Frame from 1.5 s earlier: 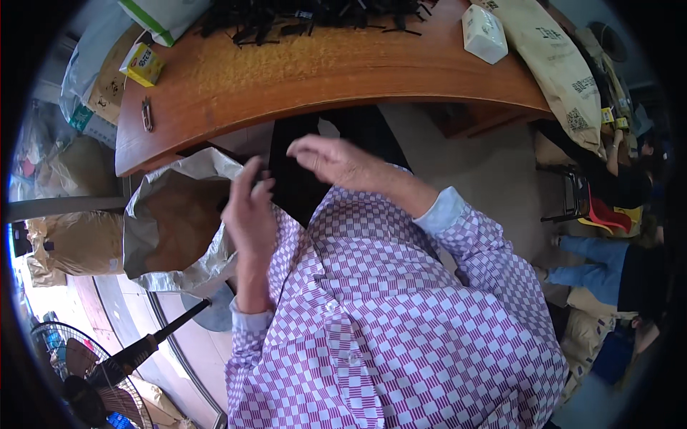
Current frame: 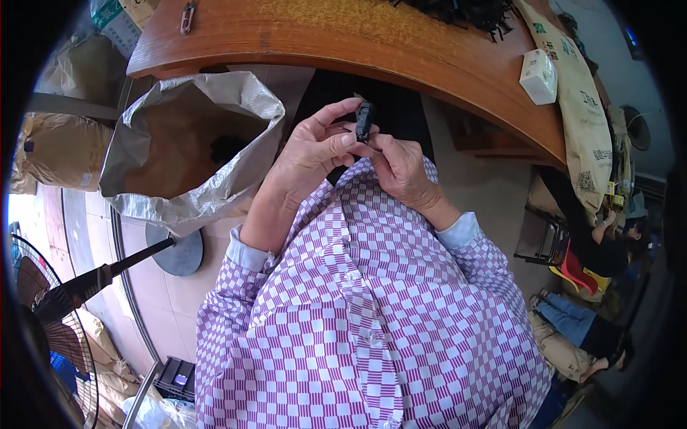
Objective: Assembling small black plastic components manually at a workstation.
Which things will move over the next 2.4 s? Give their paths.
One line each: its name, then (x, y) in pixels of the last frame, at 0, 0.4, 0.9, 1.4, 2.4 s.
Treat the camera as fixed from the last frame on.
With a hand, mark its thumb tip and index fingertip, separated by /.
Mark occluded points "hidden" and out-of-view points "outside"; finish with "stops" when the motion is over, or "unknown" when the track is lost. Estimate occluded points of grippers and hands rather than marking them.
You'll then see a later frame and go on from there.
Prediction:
small black plastic component: (364, 121) (354, 132) (354, 121) (349, 125) (362, 141)
left hand: (352, 134)/(355, 102) (344, 133)/(354, 113) (358, 137)/(355, 109) (345, 138)/(350, 110) (358, 141)/(364, 117)
right hand: (371, 149)/(367, 136) (361, 161)/(360, 152) (370, 131)/(354, 116) (358, 126)/(344, 110) (377, 130)/(365, 135)

